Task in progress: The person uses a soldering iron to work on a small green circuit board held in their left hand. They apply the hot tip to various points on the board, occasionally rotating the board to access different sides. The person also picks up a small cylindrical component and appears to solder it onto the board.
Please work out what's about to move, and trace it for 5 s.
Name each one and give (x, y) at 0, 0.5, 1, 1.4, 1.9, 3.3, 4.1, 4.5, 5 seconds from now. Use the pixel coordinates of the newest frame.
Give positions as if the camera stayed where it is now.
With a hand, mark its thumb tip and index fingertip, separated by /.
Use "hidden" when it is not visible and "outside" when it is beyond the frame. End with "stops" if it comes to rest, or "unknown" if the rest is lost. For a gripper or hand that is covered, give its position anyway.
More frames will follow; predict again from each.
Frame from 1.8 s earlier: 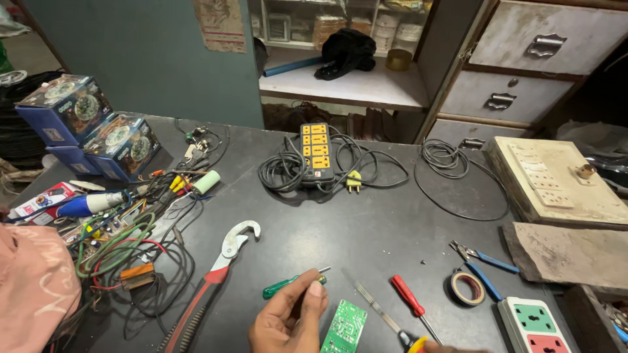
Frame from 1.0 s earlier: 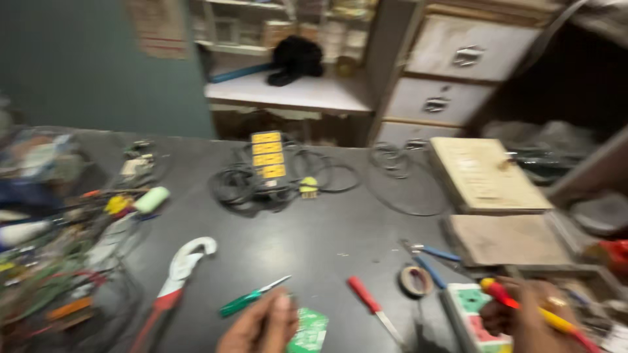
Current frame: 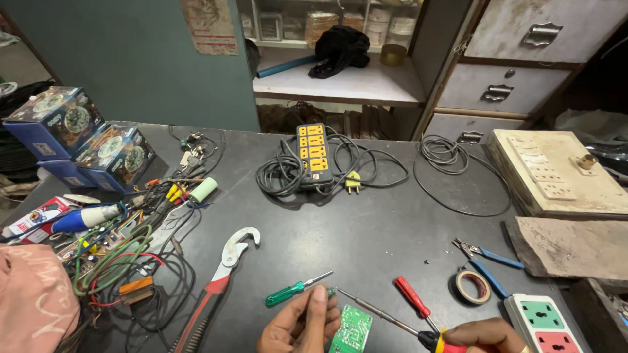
red and yellow soldering iron: (446, 346) (437, 344) (437, 344) (593, 292) outside outside stops
small green circuit board: (351, 330) (351, 330) (351, 330) (351, 330) (351, 330) (391, 329) (398, 330) (398, 331) (391, 330)
small green cylindrical capacitor: (332, 292) (331, 293) (328, 292) (319, 295) (352, 297) outside hidden hidden hidden
left hand: (320, 286)/(327, 294) (321, 287)/(329, 296) (318, 287)/(326, 295) (309, 298)/(312, 291) (347, 300)/(344, 296) (383, 348)/(376, 294) outside/(389, 303) (370, 314)/(402, 333) (363, 310)/(404, 322)
right hand: (468, 332)/(463, 325) (466, 331)/(460, 323) (460, 329)/(455, 318) outside/(597, 285) outside/(627, 316) (431, 312)/(410, 306) (451, 303)/(420, 293) (428, 317)/(418, 293) (434, 315)/(415, 295)

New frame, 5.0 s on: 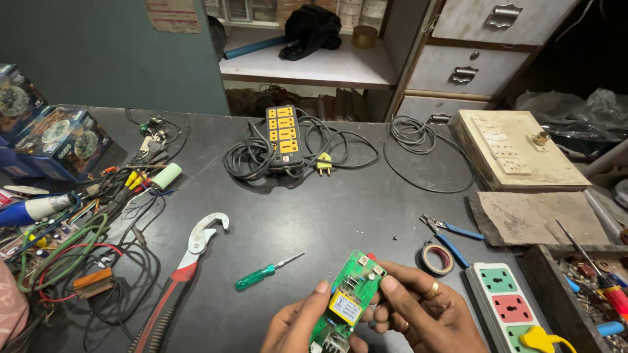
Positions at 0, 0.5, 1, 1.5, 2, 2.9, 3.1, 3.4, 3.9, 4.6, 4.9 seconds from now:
small green circuit board: (348, 302) (348, 302) (350, 303) (348, 307) (346, 308) (345, 309) (352, 307) (351, 314) (353, 313) (341, 308) (345, 311)
left hand: (322, 285)/(364, 294) (323, 285)/(363, 296) (322, 286)/(364, 299) (321, 287)/(362, 299) (311, 287)/(360, 296) (315, 289)/(360, 299) (335, 289)/(362, 314) (331, 300)/(350, 312) (336, 297)/(360, 317) (366, 317)/(345, 276) (364, 324)/(347, 279)
right hand: (392, 286)/(376, 269) (394, 286)/(376, 271) (395, 285)/(378, 272) (394, 285)/(376, 277) (396, 286)/(379, 277) (396, 286)/(380, 276) (397, 282)/(378, 276) (391, 284)/(374, 280) (389, 287)/(377, 282) (398, 279)/(373, 264) (393, 279)/(373, 271)

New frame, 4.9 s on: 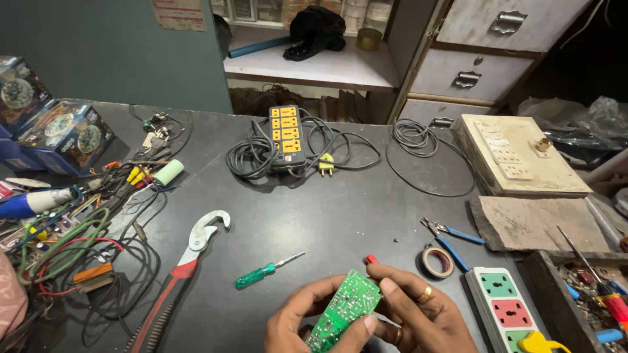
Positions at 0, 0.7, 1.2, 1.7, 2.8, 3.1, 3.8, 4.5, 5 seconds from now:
red and yellow soldering iron: (613, 304) (613, 304) (613, 304) outside outside (610, 309) (574, 310) (463, 277) (425, 338)
small green circuit board: (343, 313) (341, 308) (317, 304) (368, 321) (317, 319) (318, 315) (320, 312) (308, 294) (310, 297)
left hand: (362, 326)/(345, 281) (348, 306)/(340, 281) (318, 305)/(309, 287) (375, 319)/(366, 293) (325, 317)/(316, 292) (322, 314)/(312, 290) (330, 314)/(324, 287) (313, 298)/(309, 284) (320, 292)/(315, 276)
right hand: (391, 282)/(372, 273) (406, 271)/(396, 265) outside outside outside (593, 290)/(587, 276) (551, 298)/(556, 283) (480, 285)/(466, 271) (425, 335)/(435, 331)

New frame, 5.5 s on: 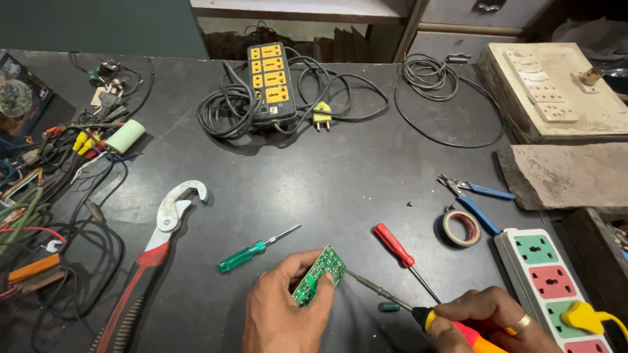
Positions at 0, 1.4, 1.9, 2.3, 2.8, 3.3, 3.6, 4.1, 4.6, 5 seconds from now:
red and yellow soldering iron: (444, 326) (434, 335) (433, 334) (426, 340) (419, 341) (413, 342) stops
right hand: (441, 310)/(456, 313) (431, 319)/(447, 321) (429, 319)/(446, 321) (421, 326)/(441, 335) (428, 338)/(433, 340) (428, 342)/(420, 345) (423, 329)/(427, 342) (418, 331)/(420, 341) (420, 334)/(418, 335) (420, 338)/(420, 341)

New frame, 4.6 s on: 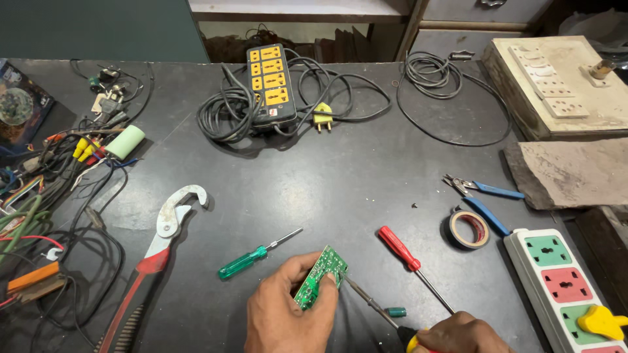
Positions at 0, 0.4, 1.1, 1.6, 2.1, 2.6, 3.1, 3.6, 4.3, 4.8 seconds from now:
right hand: (427, 340)/(425, 340) (428, 343)/(428, 347) (425, 343)/(425, 345) (427, 348)/(427, 349) (425, 325)/(449, 330) (417, 323)/(434, 331) (426, 330)/(431, 344) (416, 324)/(437, 330) (420, 320)/(441, 328) (416, 323)/(435, 328)

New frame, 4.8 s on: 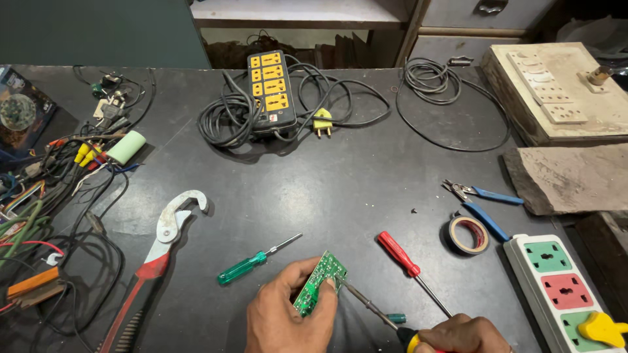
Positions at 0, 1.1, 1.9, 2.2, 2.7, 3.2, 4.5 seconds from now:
right hand: (417, 329)/(436, 334) (420, 325)/(439, 332) (419, 327)/(436, 335) (419, 338)/(422, 335) (420, 340)/(421, 339) (417, 335)/(417, 336) (415, 338)/(418, 333)

